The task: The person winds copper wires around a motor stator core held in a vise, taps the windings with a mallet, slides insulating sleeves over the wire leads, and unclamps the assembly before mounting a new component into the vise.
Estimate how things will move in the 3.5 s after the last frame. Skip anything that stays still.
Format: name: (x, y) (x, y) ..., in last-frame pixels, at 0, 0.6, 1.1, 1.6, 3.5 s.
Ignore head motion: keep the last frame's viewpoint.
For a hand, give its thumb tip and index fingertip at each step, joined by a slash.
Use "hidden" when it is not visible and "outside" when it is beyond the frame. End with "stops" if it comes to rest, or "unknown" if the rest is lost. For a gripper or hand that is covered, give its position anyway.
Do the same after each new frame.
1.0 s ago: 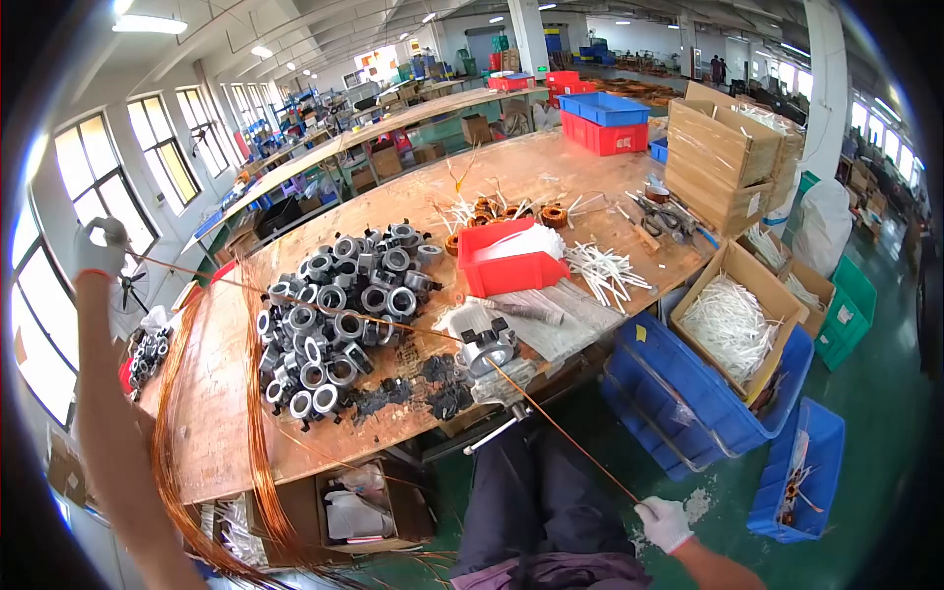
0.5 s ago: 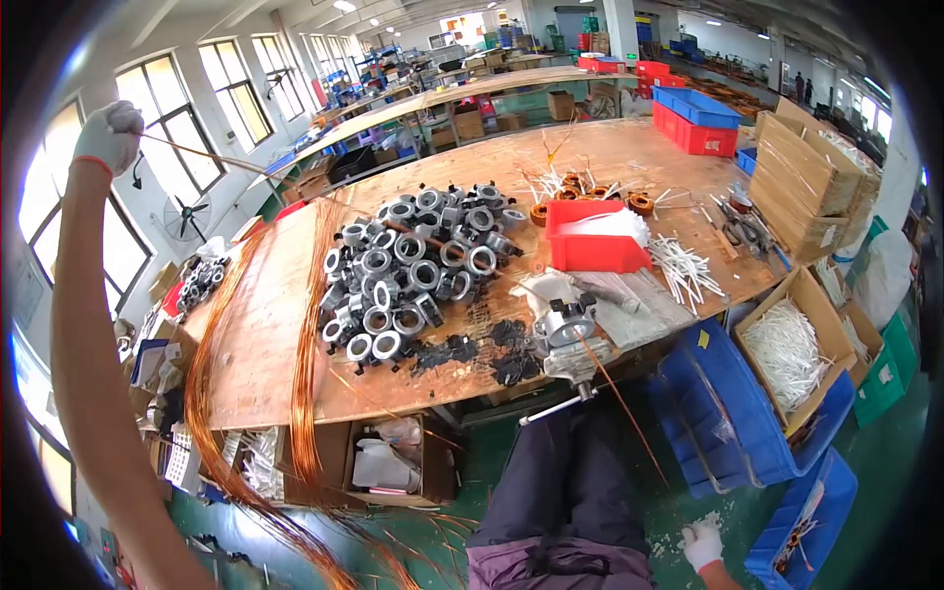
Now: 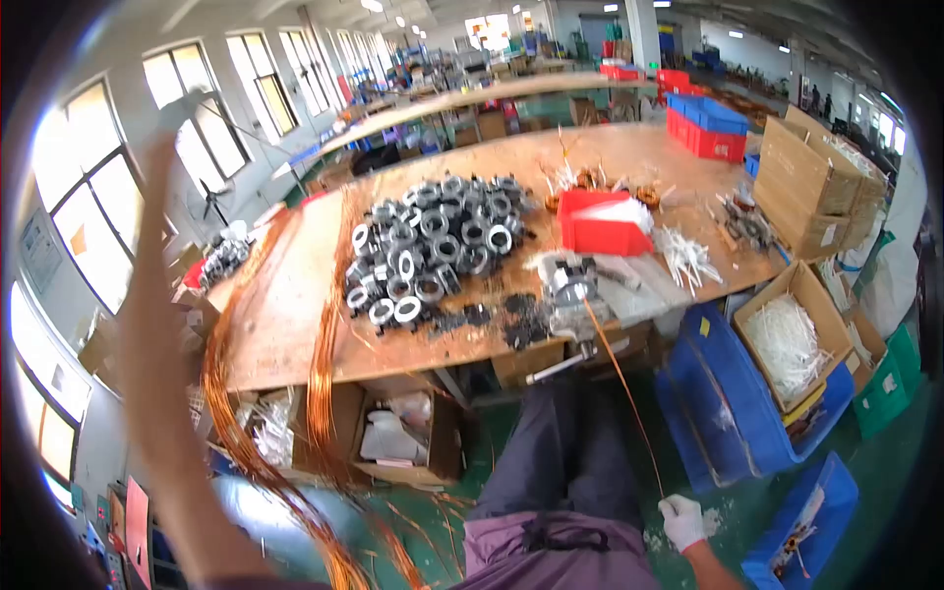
long copper wire strand: (602, 336) (545, 269) (463, 278) (578, 352) hidden
left hand: (241, 162)/(242, 163) (385, 91)/(408, 77) (592, 455)/(602, 469) (463, 482)/(457, 497) unknown
right hand: (663, 505)/(664, 506) (659, 427)/(661, 414) (487, 508)/(455, 451) (662, 144)/(673, 165) unknown

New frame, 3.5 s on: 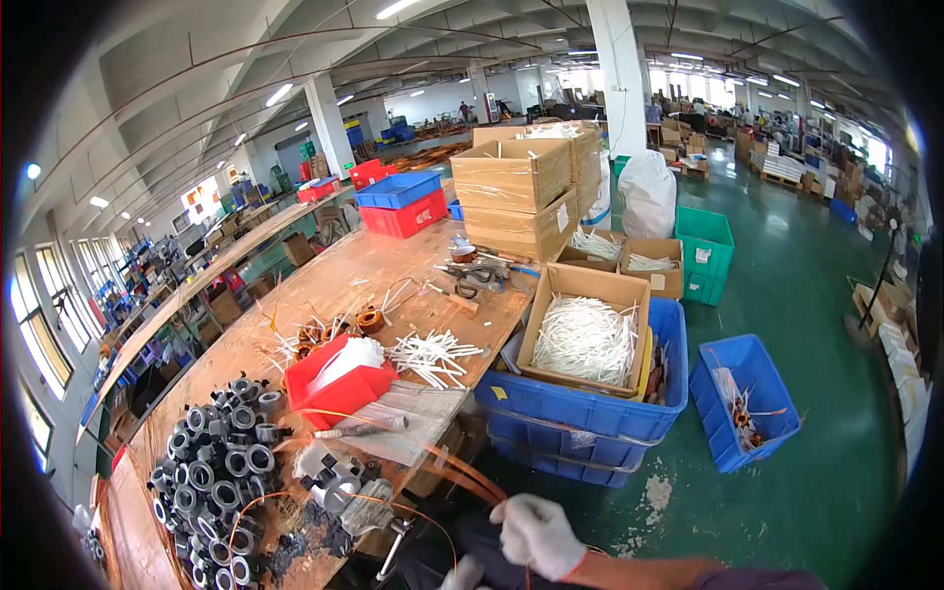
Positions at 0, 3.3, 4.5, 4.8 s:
long copper wire strand: hidden (267, 479) (517, 545) (409, 543)

